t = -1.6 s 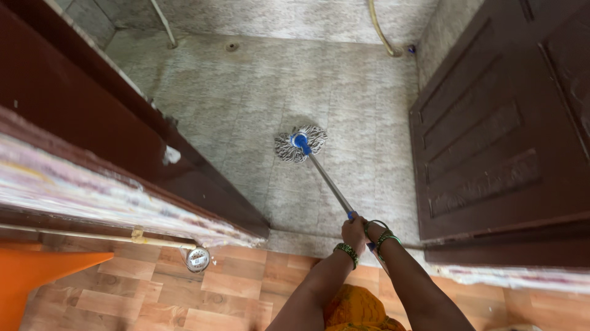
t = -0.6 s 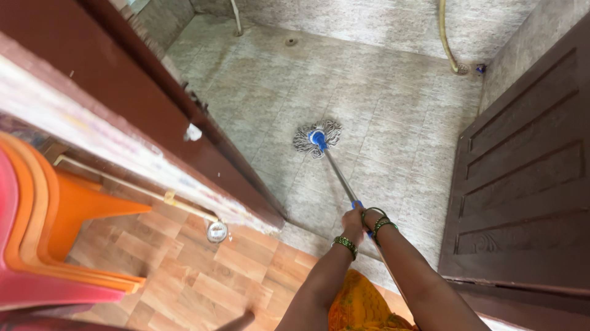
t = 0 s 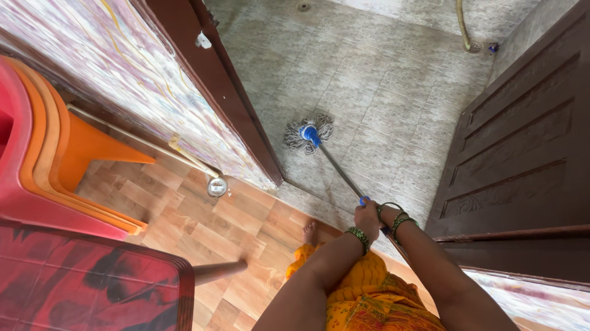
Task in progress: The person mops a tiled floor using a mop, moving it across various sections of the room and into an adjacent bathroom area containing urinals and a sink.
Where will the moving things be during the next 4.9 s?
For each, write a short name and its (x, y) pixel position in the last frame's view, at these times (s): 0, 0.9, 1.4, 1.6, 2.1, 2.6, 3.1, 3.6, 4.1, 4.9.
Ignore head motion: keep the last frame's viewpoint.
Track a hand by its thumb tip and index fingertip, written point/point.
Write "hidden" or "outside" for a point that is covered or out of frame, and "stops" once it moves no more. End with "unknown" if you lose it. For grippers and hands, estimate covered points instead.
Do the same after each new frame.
string mop with steel and blue handle: (341, 172) (316, 116) (312, 121) (315, 138) (338, 212) (347, 231) (334, 161) (322, 138) (352, 185) (383, 209)
left hand: (371, 198)/(375, 206) (339, 140)/(340, 143) (326, 146)/(332, 153) (333, 163)/(339, 170) (380, 259)/(370, 256) (398, 291)/(386, 283) (371, 201)/(366, 200) (352, 177)/(347, 175) (379, 240)/(373, 238) (392, 268)/(388, 266)
right hand: (371, 216)/(376, 222) (331, 156)/(335, 159) (327, 171)/(330, 171) (334, 187)/(337, 188) (375, 285)/(383, 284) (386, 312)/(394, 315) (361, 216)/(367, 220) (340, 191)/(345, 191) (364, 251)/(367, 256) (373, 273)/(375, 278)

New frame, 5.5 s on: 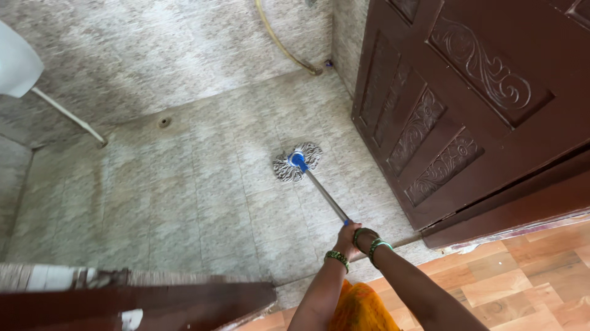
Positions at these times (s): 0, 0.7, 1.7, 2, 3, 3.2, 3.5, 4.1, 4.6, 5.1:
string mop with steel and blue handle: (325, 195) (332, 207) (380, 251) (368, 231) (347, 194) (349, 208) (374, 239) (395, 238) (355, 201) (346, 186)
left hand: (362, 221)/(360, 222) (371, 241)/(365, 240) (437, 304)/(426, 297) (421, 279)/(414, 277) (384, 230)/(374, 227) (398, 242)/(394, 244) (433, 283)/(428, 284) (451, 288)/(446, 289) (396, 230)/(394, 232) (382, 216)/(379, 218)
right hand: (352, 243)/(358, 245) (358, 262)/(365, 263) (421, 326)/outside (406, 297)/(415, 303) (373, 254)/(379, 253) (385, 271)/(391, 269) (424, 316)/(429, 313) (443, 326)/(446, 320) (385, 258)/(387, 251) (369, 246)/(370, 237)

